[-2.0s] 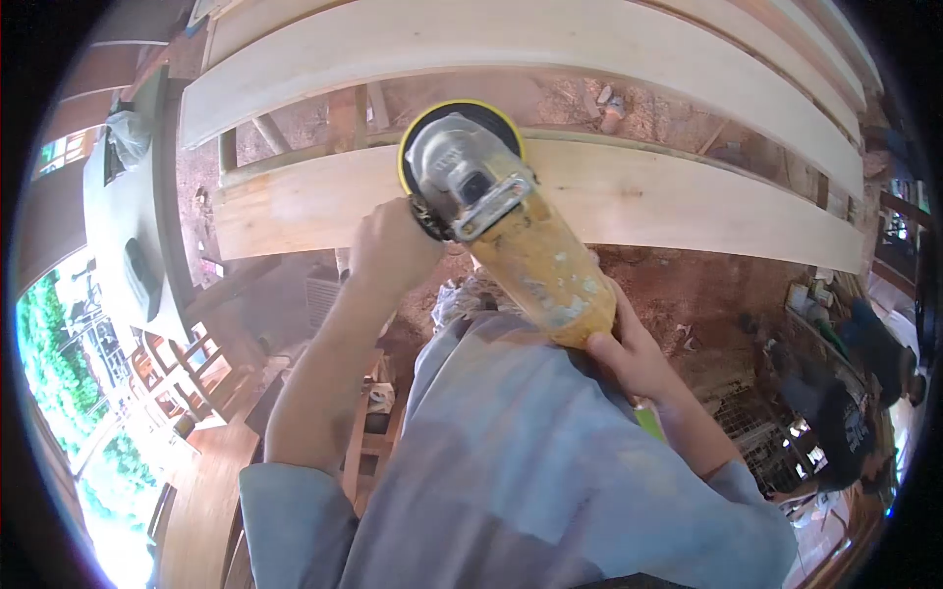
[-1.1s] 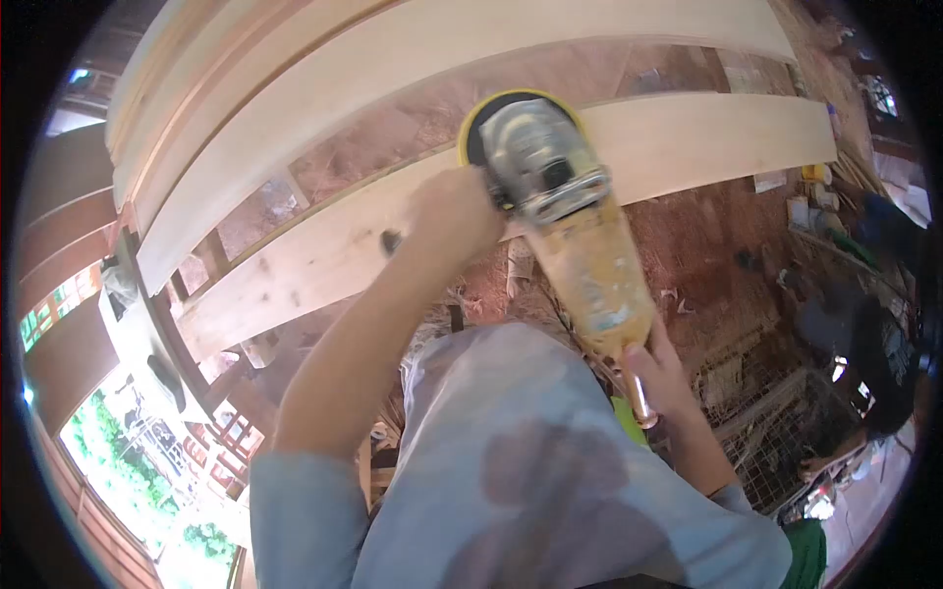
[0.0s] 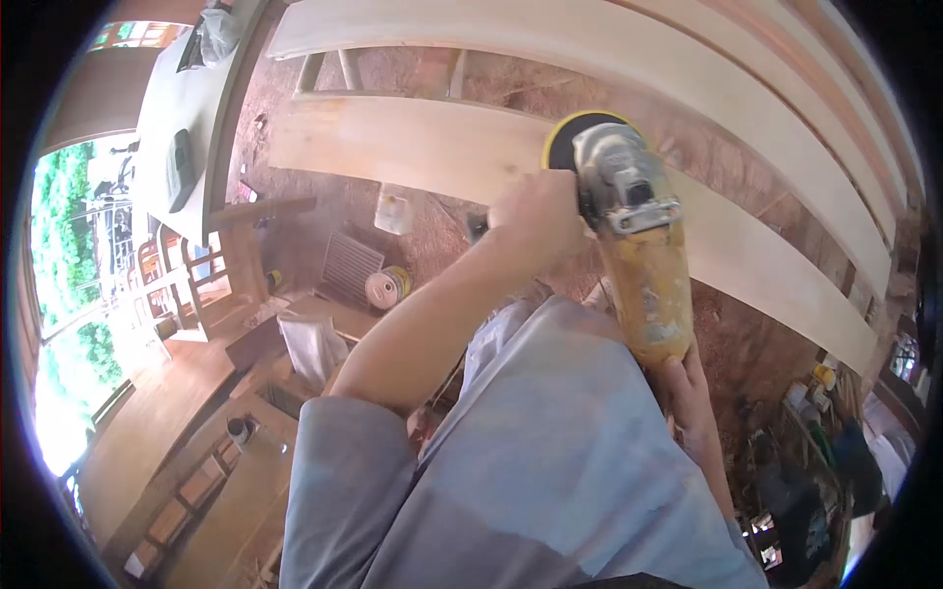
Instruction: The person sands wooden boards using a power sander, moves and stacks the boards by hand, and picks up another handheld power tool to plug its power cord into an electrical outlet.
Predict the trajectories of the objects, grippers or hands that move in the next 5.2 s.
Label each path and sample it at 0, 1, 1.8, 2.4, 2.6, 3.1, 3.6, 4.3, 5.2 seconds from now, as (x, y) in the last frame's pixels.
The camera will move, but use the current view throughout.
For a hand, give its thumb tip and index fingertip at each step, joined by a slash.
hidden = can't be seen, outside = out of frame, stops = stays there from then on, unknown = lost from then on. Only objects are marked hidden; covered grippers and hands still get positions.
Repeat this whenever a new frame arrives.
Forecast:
yellow power sander: (637, 243) (612, 233) (823, 353) (668, 311) (589, 283) (470, 185) (706, 256) (826, 336) (820, 369)
left hand: (562, 213)/(558, 205) (563, 184)/(550, 170) (836, 296)/(833, 287) (640, 259)/(630, 245) (542, 250)/(537, 238) (412, 174)/(401, 163) (687, 195)/(676, 185) (841, 283)/(839, 269) (836, 315)/(833, 307)
right hand: (672, 350)/(672, 315) (625, 350)/(647, 312) (810, 397)/(801, 386) (656, 409)/(668, 368) (609, 385)/(634, 343) (519, 286)/(536, 252) (696, 362)/(696, 331) (811, 388)/(805, 374) (802, 418)/(794, 404)

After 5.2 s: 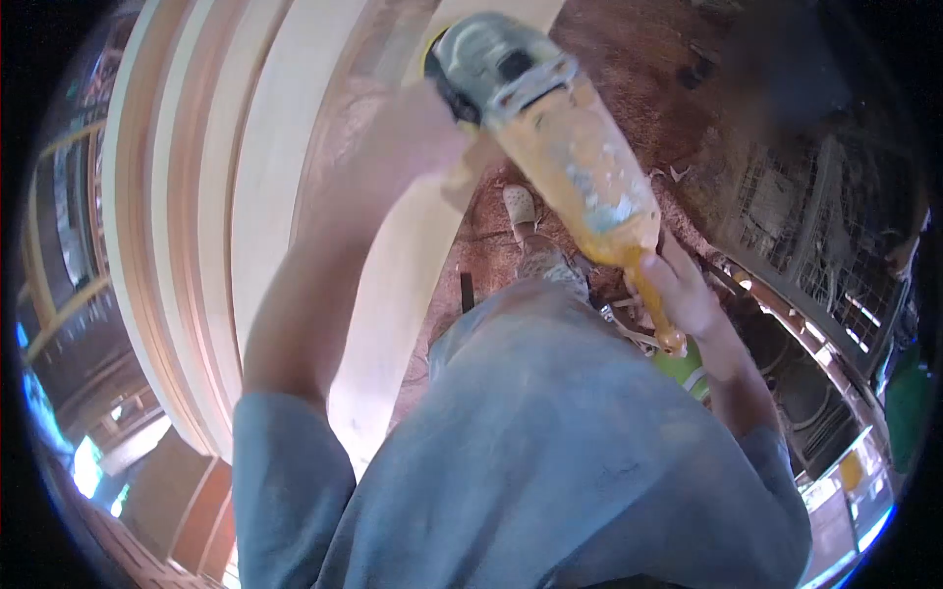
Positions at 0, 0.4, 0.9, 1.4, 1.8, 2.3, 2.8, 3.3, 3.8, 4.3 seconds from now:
yellow power sander: (560, 147) (331, 397) (312, 481) (323, 425) (565, 180) (573, 215) (393, 454) (357, 483) (348, 458) (381, 450)
left hand: (448, 117)/(444, 111) (309, 403)/(312, 399) (320, 485)/(317, 483) (307, 429)/(305, 424) (444, 123)/(441, 110) (446, 222)/(433, 207) (388, 472)/(386, 464) (364, 486)/(359, 483) (354, 463)/(351, 460) (359, 464)/(355, 458)
right hand: (636, 246)/(627, 208) (381, 443)/(387, 392) (324, 501)/(318, 476) (375, 471)/(376, 426) (647, 299)/(632, 264) (685, 294)/(653, 270) (461, 483)/(449, 445) (371, 511)/(364, 488) (381, 485)/(371, 450) (456, 475)/(457, 443)

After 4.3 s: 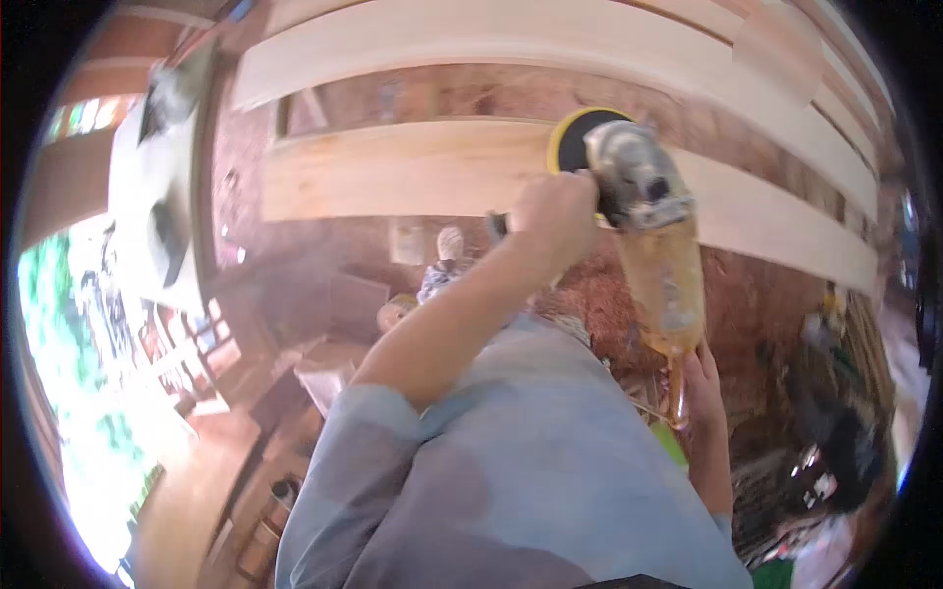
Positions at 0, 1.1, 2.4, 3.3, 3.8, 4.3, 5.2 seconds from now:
yellow power sander: (651, 243) (280, 213) (335, 335) (337, 305) (350, 262) (457, 263) (602, 286)
long knotty wooden board: (542, 162) (542, 162) (542, 162) (542, 162) (542, 162) (542, 162) (612, 245)
left hand: (578, 208)/(576, 197) (245, 224)/(247, 219) (267, 392)/(259, 370) (266, 372)/(247, 354) (276, 320)/(267, 294) (367, 314)/(357, 277) (623, 353)/(624, 354)
right hand: (680, 350)/(680, 325) (329, 266)/(364, 220) (464, 380)/(437, 295) (464, 367)/(433, 298) (538, 270)/(531, 245) (676, 331)/(672, 326) (672, 289)/(666, 284)

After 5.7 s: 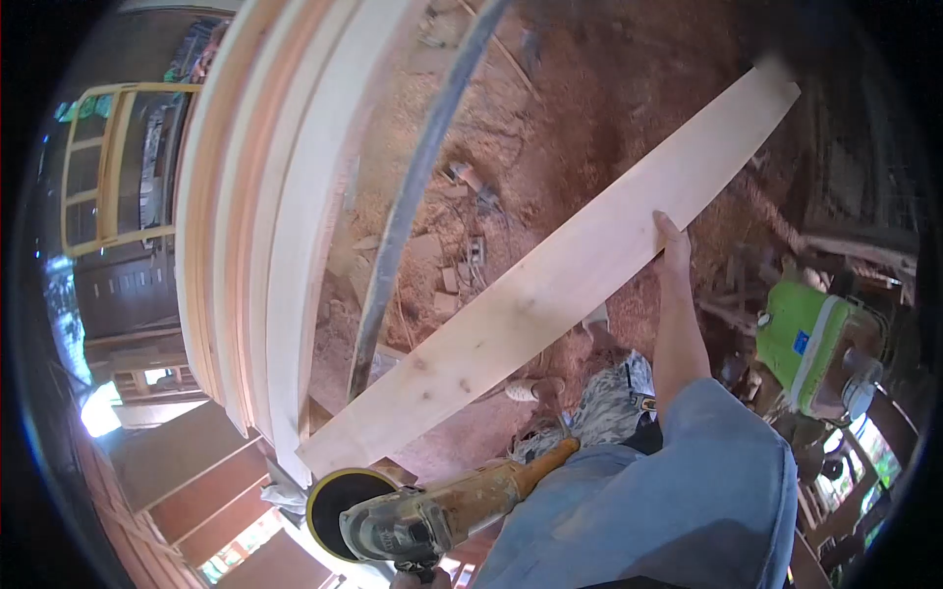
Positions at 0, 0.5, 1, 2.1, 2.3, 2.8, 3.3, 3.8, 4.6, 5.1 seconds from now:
yellow power sander: (446, 512) (445, 588) outside (408, 577) (405, 575) (412, 558) (357, 565) (439, 525) (390, 516) (366, 500)
long knotty wooden board: (553, 287) (425, 302) (418, 340) (387, 403) (388, 401) (464, 247) stops
left hand: (430, 559)/(424, 561) outside outside outside outside (419, 587)/(417, 587) outside (438, 560)/(425, 545) (379, 534)/(378, 527) (362, 515)/(359, 507)
right hand: (658, 209)/(660, 198) (527, 103)/(518, 97) (438, 349)/(431, 341) (399, 516)/(371, 497) (402, 508)/(378, 492) (447, 518)/(456, 511) (419, 558)/(402, 546) (549, 552)/(534, 531) (435, 543)/(444, 513) (394, 520)/(400, 486)

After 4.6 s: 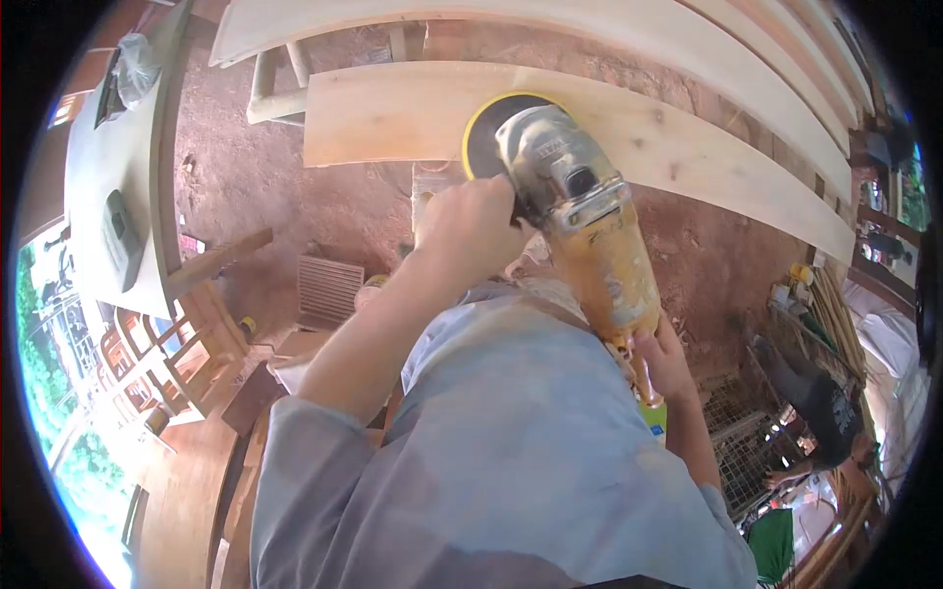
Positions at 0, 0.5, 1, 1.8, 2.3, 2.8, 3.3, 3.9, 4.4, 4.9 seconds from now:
yellow power sander: (586, 228) (553, 165) (567, 216) (377, 233) (224, 266) (232, 244) (492, 213) (619, 291) (361, 236) (290, 191)
left hand: (522, 226)/(495, 210) (482, 164)/(482, 149) (497, 224)/(490, 216) (308, 259)/(305, 255) (194, 292)/(194, 288) (201, 267)/(204, 259) (397, 225)/(391, 219) (513, 315)/(481, 306) (270, 263)/(269, 263) (214, 234)/(217, 241)
right hand: (636, 321)/(638, 292) (635, 251)/(629, 217) (639, 308)/(628, 283) (457, 325)/(479, 285) (279, 335)/(305, 278) (275, 303)/(306, 252) (586, 306)/(589, 260) (652, 380)/(643, 357) (439, 330)/(455, 283) (358, 245)/(386, 206)

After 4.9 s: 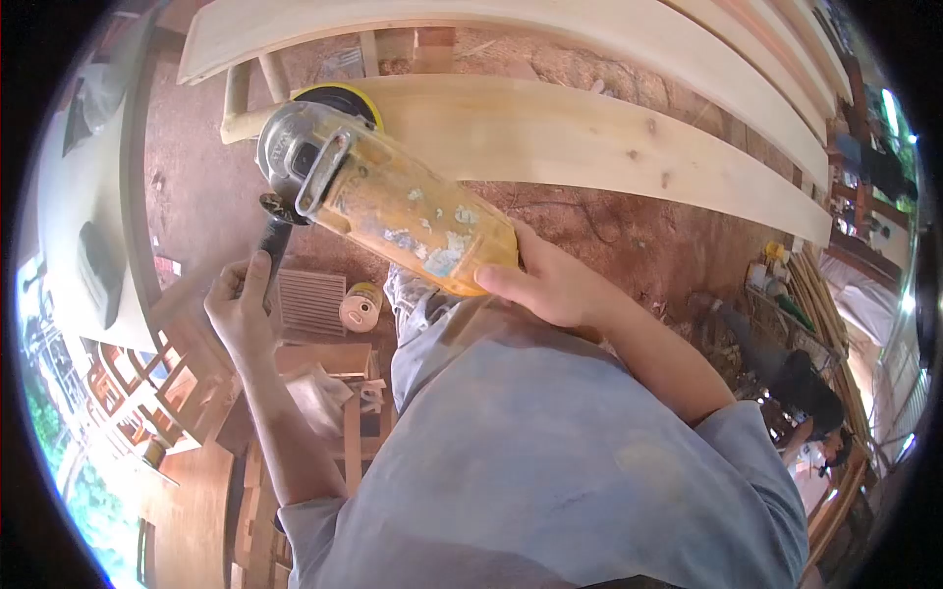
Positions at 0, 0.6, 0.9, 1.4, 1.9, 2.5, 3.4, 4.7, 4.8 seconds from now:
yellow power sander: (380, 203) (693, 261) (702, 318) (359, 215) (411, 145) (727, 201) (249, 118) (715, 123) (741, 135)
left hand: (266, 253)/(265, 261) (629, 259)/(595, 259) (650, 311)/(599, 297) (269, 240)/(257, 236) (299, 168)/(282, 163) (694, 175)/(686, 166) (180, 157)/(184, 149) (662, 101)/(647, 92) (709, 116)/(695, 107)
right hand: (488, 272)/(492, 225) (713, 339)/(700, 317) (701, 384)/(686, 372) (480, 325)/(484, 268) (539, 235)/(535, 196) (739, 304)/(723, 290) (326, 183)/(376, 136) (771, 195)/(745, 171) (786, 206)/(763, 181)

